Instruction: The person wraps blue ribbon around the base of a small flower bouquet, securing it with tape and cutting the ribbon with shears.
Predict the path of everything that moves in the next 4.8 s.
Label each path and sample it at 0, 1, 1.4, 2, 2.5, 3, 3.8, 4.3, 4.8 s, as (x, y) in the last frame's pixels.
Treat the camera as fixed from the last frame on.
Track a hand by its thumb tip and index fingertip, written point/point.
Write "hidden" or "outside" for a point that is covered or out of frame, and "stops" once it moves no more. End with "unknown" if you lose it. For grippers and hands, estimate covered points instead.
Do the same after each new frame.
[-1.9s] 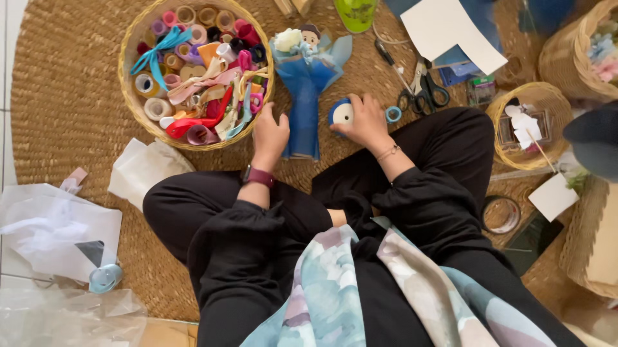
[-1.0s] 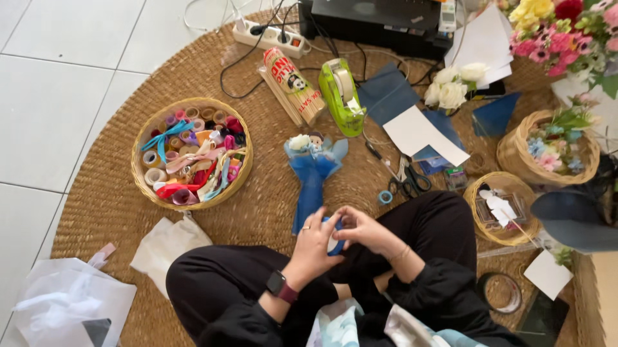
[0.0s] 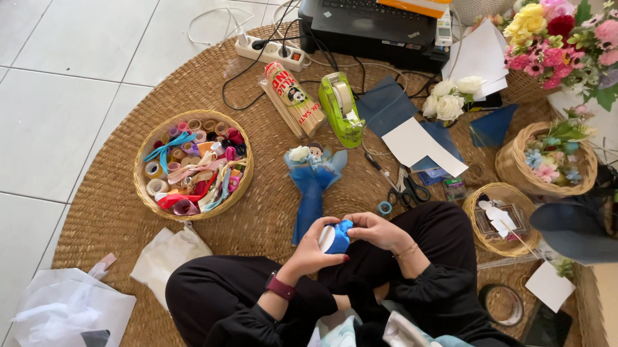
dark blue ribbon spool: (334, 238) (342, 236) (339, 237) (334, 234) (342, 233) (342, 233) (342, 234) (346, 234) (347, 233)
left hand: (349, 264)/(340, 226) (346, 232)/(332, 211) (328, 225)/(329, 229) (322, 227)/(322, 230) (317, 224)/(318, 228) (320, 222)/(320, 228) (320, 222)/(319, 228) stops
right hand: (344, 237)/(341, 234) (341, 231)/(339, 224) (335, 226)/(334, 217) (332, 227)/(328, 228) (367, 207)/(368, 206) (477, 193)/(485, 192) (463, 207)/(479, 206) (551, 306)/(564, 315) (527, 322)/(564, 343)

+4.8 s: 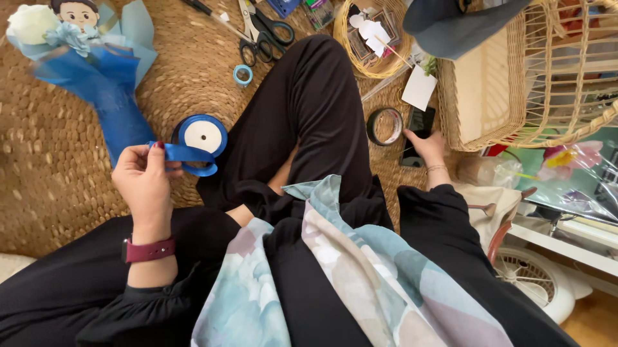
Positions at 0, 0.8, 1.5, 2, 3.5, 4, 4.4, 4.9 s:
curled dark blue wrapping sheet: (456, 24) (456, 24) (456, 24) (456, 24) (456, 24) (456, 24) (456, 24) outside
right hand: (403, 134)/(428, 136) (427, 135)/(429, 132) (429, 133)/(430, 134) (390, 79)/(393, 76) outside (432, 63)/(433, 45) (419, 126)/(413, 122) outside

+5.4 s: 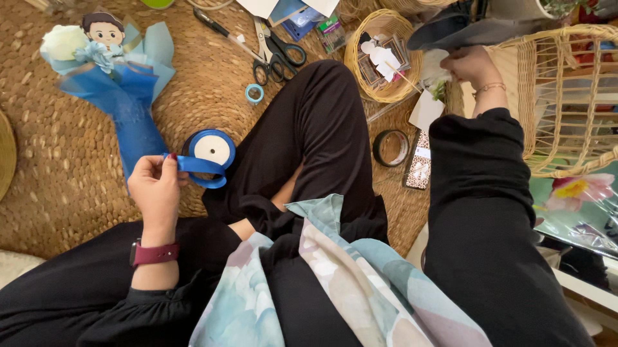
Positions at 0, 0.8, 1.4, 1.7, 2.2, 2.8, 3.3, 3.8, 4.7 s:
dark blue ribbon spool: (211, 150) (211, 150) (209, 148) (201, 156) (206, 146) (207, 152) (208, 149) (202, 155) (192, 162)
curled dark blue wrapping sheet: (465, 31) (443, 64) stops
left hand: (171, 160)/(172, 171) (171, 161)/(173, 170) (170, 163)/(174, 166) (170, 161)/(173, 170) (175, 154)/(176, 163) (176, 159)/(177, 169) (175, 152)/(174, 155) (158, 154)/(162, 158) (152, 154)/(127, 148)
right hand: (438, 65)/(442, 74) (446, 64)/(451, 52) (423, 71)/(443, 65) (415, 74)/(425, 62) (430, 76)/(449, 57) (440, 267)/(444, 227) unknown

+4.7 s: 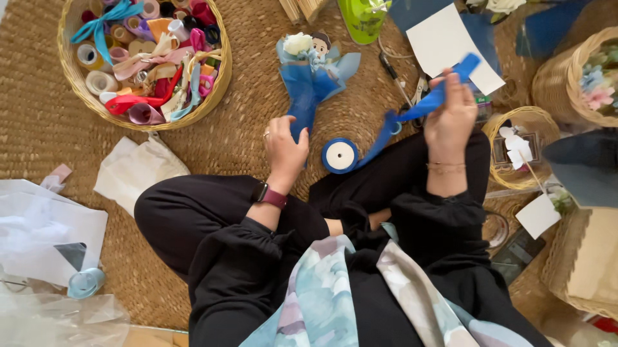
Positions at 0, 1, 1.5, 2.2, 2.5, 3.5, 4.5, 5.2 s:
small blue-wrapped flower bouquet: (306, 92) (343, 108) (309, 85) (313, 104) stops
left hand: (307, 137)/(295, 125) (353, 158)/(347, 134) (323, 127)/(297, 107) (277, 116)/(275, 104) (290, 117)/(290, 105) (318, 137)/(300, 116) (315, 134)/(297, 120) (316, 136)/(294, 116)
right hand: (447, 81)/(443, 85) (346, 126)/(344, 129) (349, 127)/(338, 123) (348, 129)/(337, 119) (342, 131)/(332, 118) (328, 122)/(324, 129) (318, 144)/(322, 124) (342, 121)/(328, 114)

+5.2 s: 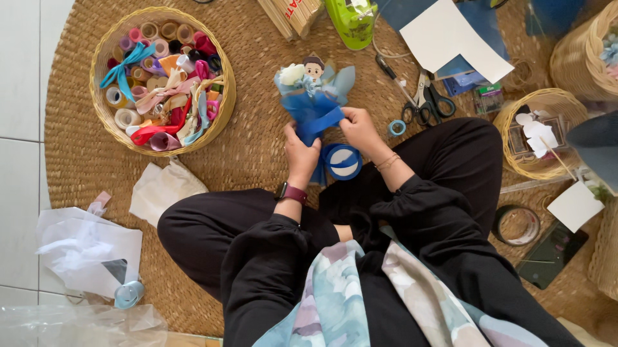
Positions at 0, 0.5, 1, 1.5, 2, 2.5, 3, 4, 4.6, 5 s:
dark blue ribbon spool: (343, 162) (343, 161) (344, 162) (344, 162) (321, 171) stops
small blue-wrapped flower bouquet: (311, 111) (312, 109) (309, 111) (307, 110) (298, 109) stops
small light blue ribbon roll: (397, 127) (397, 127) (397, 127) (397, 127) (377, 132) (355, 138) (331, 144) (315, 150) (317, 151) (319, 168)
left hand: (318, 143)/(295, 126) (319, 144)/(299, 127) (314, 139)/(290, 132) (310, 138)/(290, 126) (305, 137)/(284, 130) (299, 141)/(271, 126) (335, 155)/(331, 139) (313, 152)/(321, 134) (311, 156)/(327, 139) (325, 165)/(327, 172)
right hand: (341, 126)/(327, 121) (327, 141)/(315, 129) (345, 134)/(327, 117) (337, 139)/(330, 128) (400, 151)/(377, 132) (390, 136)/(390, 126) (337, 158)/(333, 149) (323, 156)/(321, 149) (324, 161)/(325, 157) (327, 172)/(328, 169)

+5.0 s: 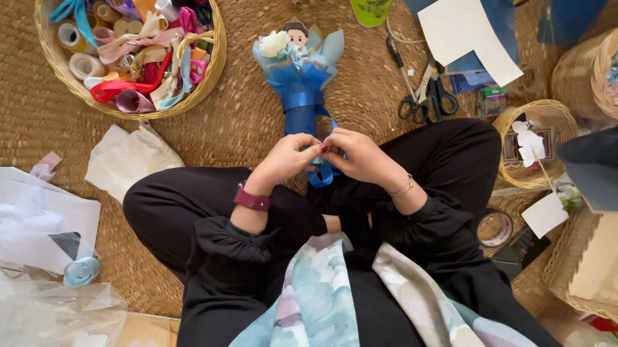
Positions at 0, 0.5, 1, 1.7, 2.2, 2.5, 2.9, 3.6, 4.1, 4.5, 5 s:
small light blue ribbon roll: (319, 155) (315, 158) (315, 155) (313, 150) (316, 153) (315, 153) (313, 151) (313, 143) stops
left hand: (324, 152)/(324, 159) (320, 154)/(323, 154) (321, 152)/(322, 157) (315, 147)/(316, 153) (316, 152)/(320, 152) (315, 151)/(320, 152) (312, 149)/(318, 151) (311, 141)/(319, 140) (312, 144)/(314, 146) (311, 141)/(315, 143) (315, 142)/(319, 143)
right hand: (326, 160)/(328, 157) (323, 163)/(327, 162) (324, 160)/(327, 157) (320, 153)/(321, 149) (322, 160)/(327, 153) (320, 159)/(328, 155) (320, 161)/(327, 155) (325, 147)/(316, 139) (319, 151)/(322, 151) (321, 150)/(322, 146) (325, 144)/(325, 143)

